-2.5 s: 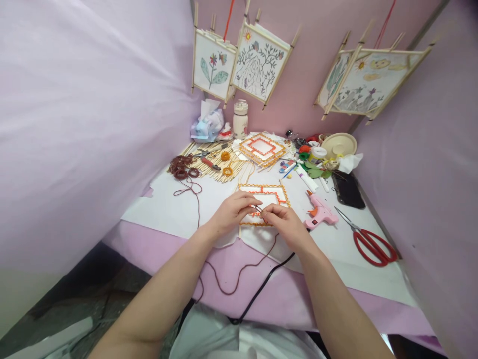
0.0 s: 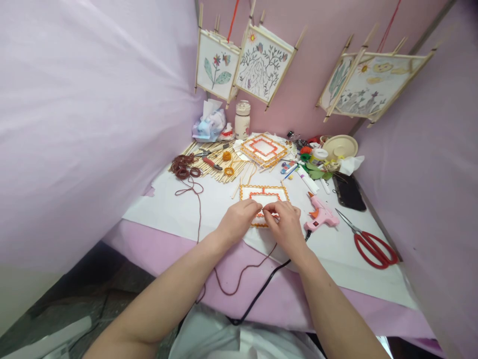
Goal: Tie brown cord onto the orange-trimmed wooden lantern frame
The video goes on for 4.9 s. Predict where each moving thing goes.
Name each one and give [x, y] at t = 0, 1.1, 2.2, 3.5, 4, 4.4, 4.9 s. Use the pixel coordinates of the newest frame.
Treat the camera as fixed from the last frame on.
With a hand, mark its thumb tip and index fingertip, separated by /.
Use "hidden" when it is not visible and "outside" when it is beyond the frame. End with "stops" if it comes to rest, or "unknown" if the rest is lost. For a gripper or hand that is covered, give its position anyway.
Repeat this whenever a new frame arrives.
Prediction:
red-handled scissors: [370, 243] [363, 242] [276, 256] [350, 239] [355, 242] stops
short brown cord piece: hidden hidden hidden [247, 199] [248, 197] [259, 201] [267, 197]
left hand: [260, 211]/[263, 212] [255, 205]/[259, 207] [258, 207]/[261, 209] [249, 193]/[247, 193] [249, 193]/[246, 192] [255, 204]/[260, 205] [256, 204]/[260, 201]
right hand: [266, 212]/[264, 213] [361, 242]/[368, 253] [266, 241]/[272, 255] [353, 243]/[359, 244] unknown

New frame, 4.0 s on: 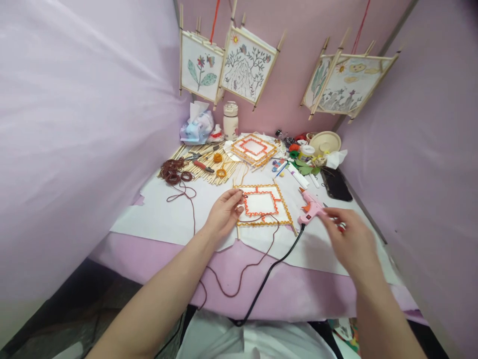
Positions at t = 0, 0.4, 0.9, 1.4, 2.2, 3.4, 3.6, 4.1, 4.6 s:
short brown cord piece: [243, 197] [254, 200] [262, 196] [247, 196] [247, 197] [248, 198] [248, 198] [248, 198] [249, 209]
left hand: [243, 193]/[241, 193] [251, 204]/[255, 205] [251, 204]/[255, 200] [241, 196]/[246, 195] [240, 195]/[244, 195] [239, 195]/[244, 195] [238, 195]/[246, 194] [236, 196]/[246, 193] [242, 201]/[251, 204]

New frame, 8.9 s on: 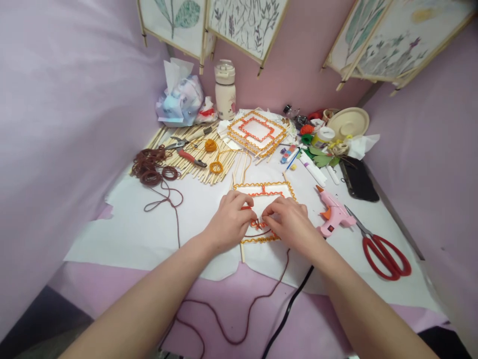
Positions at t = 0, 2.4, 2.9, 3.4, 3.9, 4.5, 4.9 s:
green yarn bundle: hidden [381, 281] outside [346, 157] [352, 161] stops
left hand: [249, 217]/[256, 222] [257, 209]/[253, 207] [261, 210]/[256, 210] [262, 210]/[257, 213] [262, 214]/[261, 216] [264, 219]/[264, 219] [267, 224]/[265, 226]
right hand: [268, 216]/[265, 222] [402, 288]/[403, 295] unknown

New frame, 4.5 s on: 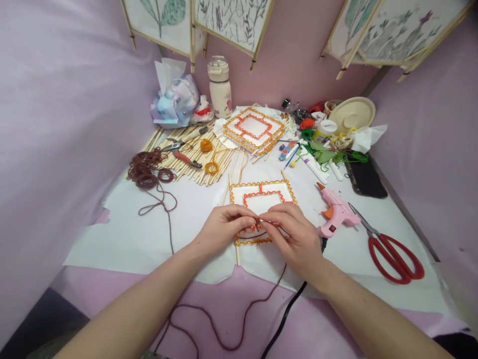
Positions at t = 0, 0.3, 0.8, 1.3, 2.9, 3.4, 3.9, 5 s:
magenta yarn bundle: hidden hidden hidden hidden [462, 297] [432, 288] [448, 235] [321, 143]
right hand: [267, 224]/[259, 220] [265, 227]/[259, 225] [268, 223]/[263, 224] [263, 226]/[264, 228] [346, 276]/[343, 271] [413, 287]/[418, 295] [451, 237]/[421, 215] [254, 231]/[261, 212]

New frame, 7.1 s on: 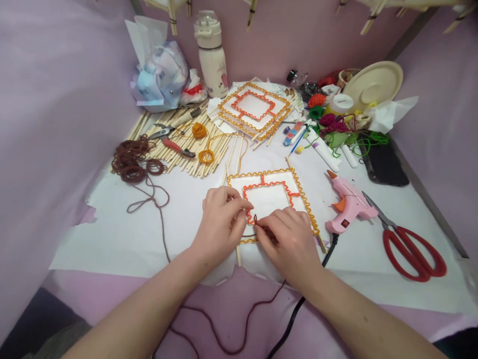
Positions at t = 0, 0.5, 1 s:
right hand: [259, 225]/[262, 231] [261, 223]/[262, 229] [268, 218]/[266, 224]

